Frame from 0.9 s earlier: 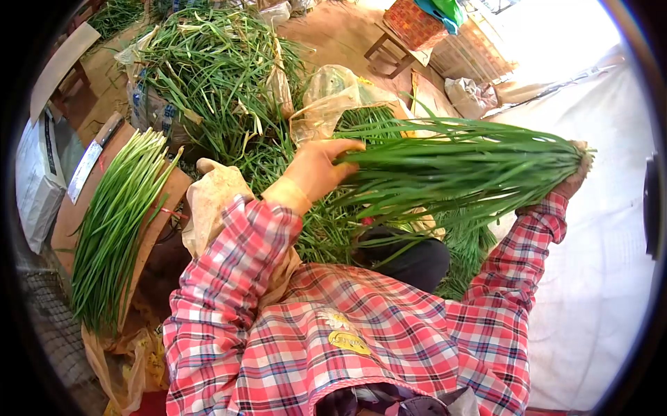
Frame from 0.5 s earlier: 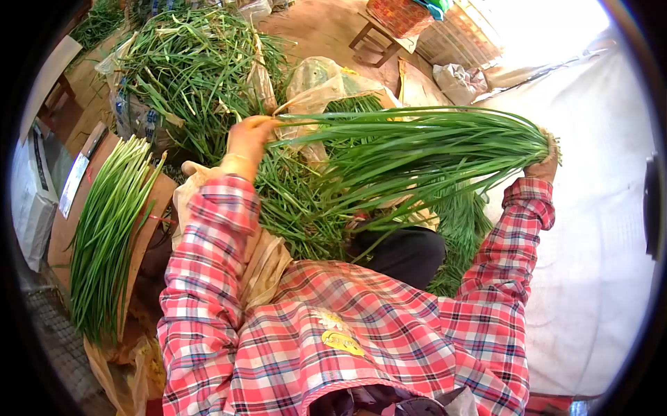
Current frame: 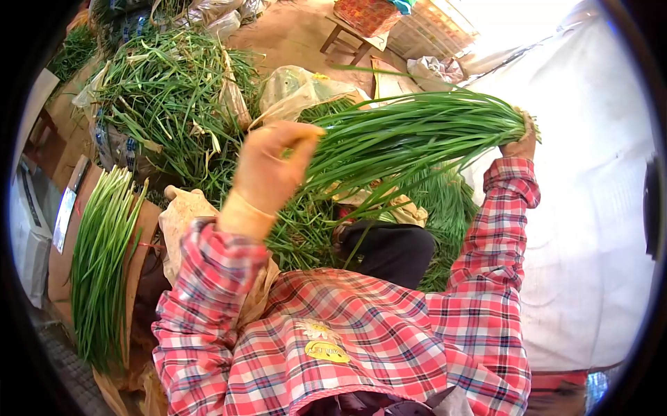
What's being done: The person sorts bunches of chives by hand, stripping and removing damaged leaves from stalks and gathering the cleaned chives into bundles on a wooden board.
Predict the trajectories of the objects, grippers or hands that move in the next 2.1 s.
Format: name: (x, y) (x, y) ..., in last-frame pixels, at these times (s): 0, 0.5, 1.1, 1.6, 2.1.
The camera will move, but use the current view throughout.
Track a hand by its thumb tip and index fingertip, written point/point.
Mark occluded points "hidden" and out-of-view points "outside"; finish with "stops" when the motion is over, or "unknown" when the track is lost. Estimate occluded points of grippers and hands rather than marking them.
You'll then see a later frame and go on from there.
bunch of long green chives: (419, 133) (415, 109) outside (105, 286) (104, 295)
left hand: (316, 142)/(318, 126) (294, 206)/(292, 203) unknown
right hand: (526, 115)/(517, 107) (524, 97)/(512, 85) unknown

